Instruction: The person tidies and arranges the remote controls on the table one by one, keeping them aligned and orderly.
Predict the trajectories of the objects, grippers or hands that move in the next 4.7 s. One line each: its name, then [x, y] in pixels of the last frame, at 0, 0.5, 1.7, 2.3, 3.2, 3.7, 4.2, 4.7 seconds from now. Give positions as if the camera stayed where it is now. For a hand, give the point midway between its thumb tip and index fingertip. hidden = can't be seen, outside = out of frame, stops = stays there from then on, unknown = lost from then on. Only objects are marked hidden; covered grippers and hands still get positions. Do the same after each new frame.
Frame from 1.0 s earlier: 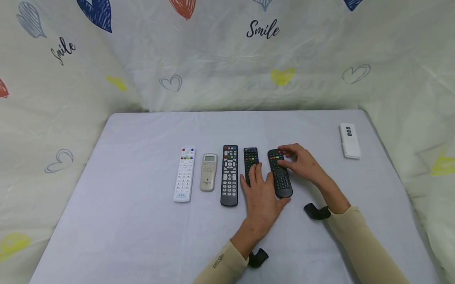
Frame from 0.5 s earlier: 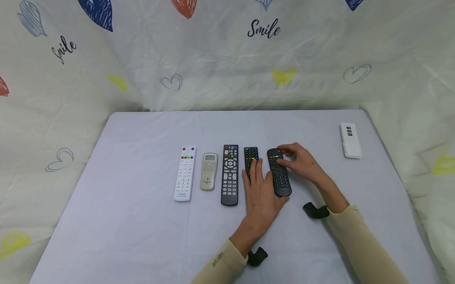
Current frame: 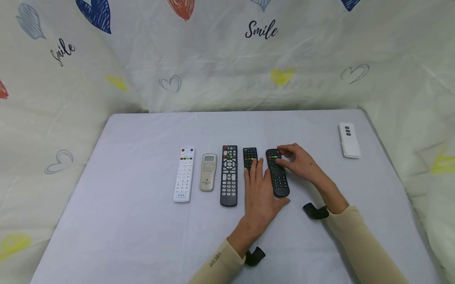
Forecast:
small white three-button remote: [349, 140] [349, 140] [349, 140] [349, 140] [348, 141] [348, 143] [343, 146] [342, 149]
left hand: [287, 185] [304, 176] [324, 167] [335, 169] [340, 161] [341, 157] [342, 156] [345, 159]
right hand: [284, 154] [298, 149] [371, 129] [368, 129] [364, 129] [361, 131] [356, 136] [355, 139]

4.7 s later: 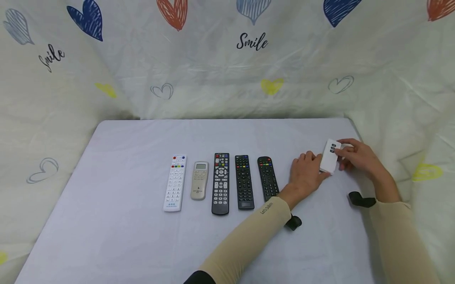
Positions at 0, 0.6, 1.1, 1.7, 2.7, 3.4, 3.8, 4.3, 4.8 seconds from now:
small white three-button remote: [330, 156] [331, 159] [326, 164] [320, 169] [305, 175] [298, 178] [294, 178] stops
left hand: [333, 165] [334, 170] [331, 175] [325, 181] [312, 188] [306, 189] [300, 190] stops
right hand: [343, 147] [343, 149] [335, 152] [327, 156] [312, 161] [305, 163] [300, 164] stops

